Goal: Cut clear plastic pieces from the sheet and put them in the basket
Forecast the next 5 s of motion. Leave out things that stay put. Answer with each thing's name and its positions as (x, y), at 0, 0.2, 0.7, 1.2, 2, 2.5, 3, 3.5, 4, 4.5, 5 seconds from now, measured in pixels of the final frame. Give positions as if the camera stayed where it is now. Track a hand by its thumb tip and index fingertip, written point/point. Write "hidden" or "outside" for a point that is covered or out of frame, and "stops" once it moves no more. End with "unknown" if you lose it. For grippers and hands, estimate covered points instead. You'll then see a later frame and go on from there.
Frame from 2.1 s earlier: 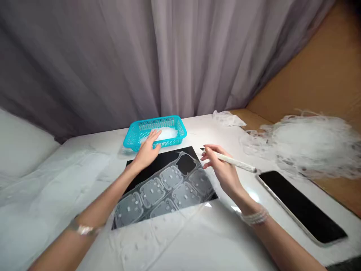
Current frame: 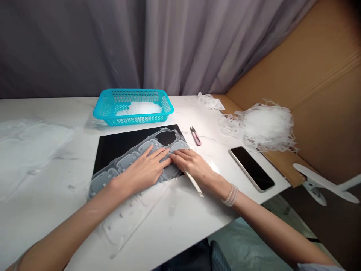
white craft knife: (191, 179) (188, 174) (199, 160) (199, 179) (217, 138) (238, 156) (229, 195) (221, 142) (227, 150) (217, 162) (202, 143)
clear molded plastic sheet: (138, 177) (140, 174) (140, 176) (139, 176) (141, 174) (142, 176) (144, 175) (144, 173) (145, 170) stops
clear square plastic piece: (179, 147) (179, 147) (179, 147) (179, 147) (187, 145) (194, 149) (183, 153) (185, 155) stops
left hand: (159, 166)/(171, 159) (159, 166)/(171, 159) (158, 166)/(173, 157) (174, 172)/(173, 158) (174, 174)/(174, 155) (177, 167)/(175, 155) (181, 147)/(184, 150) (186, 149)/(187, 149) (187, 147)/(188, 148) stops
right hand: (174, 162)/(170, 158) (177, 160)/(170, 160) (183, 153)/(174, 150) (179, 162)/(168, 155) (197, 136)/(192, 135) (209, 147)/(204, 144) (197, 168)/(183, 166) (199, 128)/(192, 139) (199, 139)/(197, 151) (189, 148)/(196, 158) (193, 140)/(192, 148)

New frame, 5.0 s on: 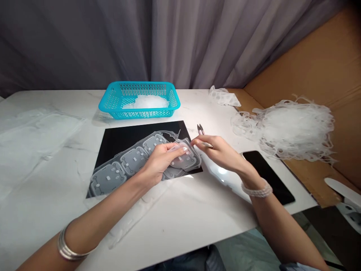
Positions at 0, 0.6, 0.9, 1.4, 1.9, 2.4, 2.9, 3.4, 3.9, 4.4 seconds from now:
white craft knife: (206, 144) (200, 146) (210, 136) (207, 133) (194, 142) (209, 129) (220, 126) (213, 131) (220, 132) (201, 123)
clear molded plastic sheet: (138, 169) (138, 168) (138, 167) (138, 166) (138, 166) (137, 166) (139, 166) (139, 166) (140, 166) (147, 162)
clear square plastic piece: (183, 157) (184, 155) (187, 156) (183, 154) (184, 152) (185, 154) (184, 145) (179, 141) (188, 143) (193, 146)
left hand: (191, 147)/(190, 151) (194, 151)/(193, 152) (192, 150)/(191, 151) (186, 142)/(187, 145) (191, 153)/(188, 155) (187, 146)/(190, 148) (183, 144)/(186, 140) (180, 142)/(183, 138) (192, 144)/(194, 142) (175, 174)/(167, 149)
right hand: (196, 139)/(195, 148) (194, 145)/(193, 150) (197, 145)/(191, 150) (188, 139)/(187, 145) (189, 142)/(189, 147) (191, 139)/(191, 147) (195, 137)/(200, 147) (193, 149)/(195, 152) (203, 140)/(206, 154) (192, 137)/(192, 132)

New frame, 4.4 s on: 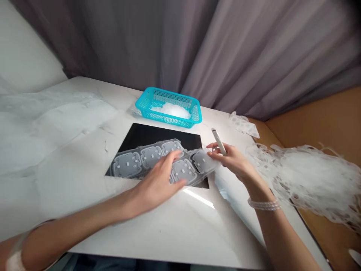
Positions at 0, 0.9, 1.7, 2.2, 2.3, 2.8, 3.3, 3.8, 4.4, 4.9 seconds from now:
white craft knife: (218, 142) (208, 164) (198, 150) (184, 171) (177, 176) (167, 187) (163, 212) (152, 217) (242, 158) (231, 152)
clear molded plastic sheet: (161, 162) (162, 141) (146, 152) (143, 146) (144, 146) (143, 147) (144, 148) (146, 147) (145, 145) (136, 143)
clear square plastic piece: (204, 161) (193, 167) (152, 168) (152, 168) (152, 168) (152, 168) (152, 168) (152, 165) (211, 144) (194, 147)
left hand: (184, 181)/(181, 156) (117, 109)/(126, 112) (143, 175)/(147, 155) (141, 190)/(147, 167) (138, 197)/(144, 175) (140, 198)/(145, 177) (139, 198)/(146, 179) (139, 196)/(143, 181) (137, 195)/(146, 177) (147, 155)/(157, 163)
right hand: (206, 151)/(206, 148) (200, 168)/(195, 164) (183, 141)/(177, 150) (158, 163)/(160, 160) (150, 173)/(152, 172) (145, 177)/(144, 182) (149, 186)/(145, 192) (145, 185)/(142, 182) (197, 149)/(199, 140) (215, 139)/(212, 132)

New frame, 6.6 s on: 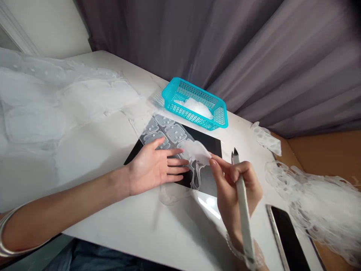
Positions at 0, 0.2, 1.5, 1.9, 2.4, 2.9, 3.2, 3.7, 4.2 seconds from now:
white craft knife: (243, 205) (234, 212) (217, 122) (213, 191) (207, 185) (232, 170) (235, 176) (206, 182) (202, 198)
clear molded plastic sheet: (169, 137) (169, 137) (170, 147) (172, 148) (176, 147) (180, 145) (175, 145) stops
left hand: (169, 136)/(188, 151) (167, 134)/(192, 149) (174, 136)/(180, 133) (171, 160)/(181, 149) (176, 157)/(184, 145) (178, 162)/(184, 147) (168, 185)/(172, 164) (169, 186)/(171, 167) (166, 184)/(171, 167)
right hand: (208, 164)/(228, 182) (209, 167)/(225, 186) (215, 109)/(223, 115) (203, 168)/(212, 174) (205, 170)/(211, 171) (232, 158)/(231, 160) (212, 160)/(200, 156) (180, 170)/(176, 168) (182, 176)/(176, 175)

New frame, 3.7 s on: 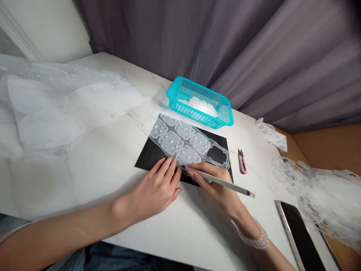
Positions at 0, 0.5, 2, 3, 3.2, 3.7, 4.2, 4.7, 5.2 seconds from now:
white craft knife: (217, 181) (215, 197) (289, 167) (232, 182) (244, 179) (284, 204) (294, 202) (278, 195) (256, 203)
clear square plastic piece: (188, 157) (188, 157) (228, 146) (196, 165) (204, 162) (202, 167) (204, 169) (204, 168) (203, 158)
left hand: (179, 186)/(180, 167) (177, 184)/(180, 167) (192, 173)/(192, 169) (214, 169)/(215, 167) (225, 166)/(224, 165) (212, 157)/(219, 156) (214, 161)/(221, 159) (211, 159)/(221, 156) (198, 138)/(210, 152)
right hand: (191, 170)/(186, 167) (193, 176)/(186, 175) (255, 147)/(251, 140) (211, 160)/(223, 169) (220, 158)/(234, 169) (229, 167)/(255, 184) (234, 169)/(254, 179) (229, 165)/(247, 174) (224, 166)/(244, 179)

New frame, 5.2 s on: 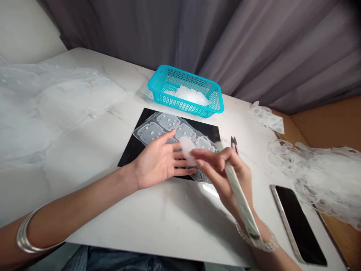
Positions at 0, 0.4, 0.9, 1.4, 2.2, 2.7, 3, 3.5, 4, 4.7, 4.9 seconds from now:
white craft knife: (238, 193) (272, 177) (253, 167) (244, 144) (213, 198) (230, 222) (235, 182) (202, 131) (204, 141) (188, 143) (187, 151)
clear molded plastic sheet: (169, 134) (169, 134) (169, 134) (169, 134) (171, 142) (165, 144) (158, 147) (165, 147) (159, 147) (162, 154) (162, 154)
clear square plastic piece: (188, 151) (188, 147) (188, 150) (193, 130) hidden hidden hidden hidden hidden hidden hidden
left hand: (179, 130)/(196, 143) (172, 123)/(198, 139) (172, 124)/(198, 140) (169, 121)/(183, 127) (148, 124)/(146, 121) (136, 123)/(137, 121) (119, 140)/(130, 135) (167, 148)/(177, 136) (180, 162)/(171, 138) (168, 153)/(173, 141) (168, 154)/(173, 139)
right hand: (205, 156)/(227, 169) (235, 142)/(247, 157) (218, 144)/(230, 154) (209, 122)/(227, 130) (199, 175)/(211, 178) (221, 202)/(225, 210) (219, 162)/(230, 171) (202, 120)/(204, 120) (184, 127)/(182, 124) (174, 132)/(168, 136) (175, 138)/(171, 143)

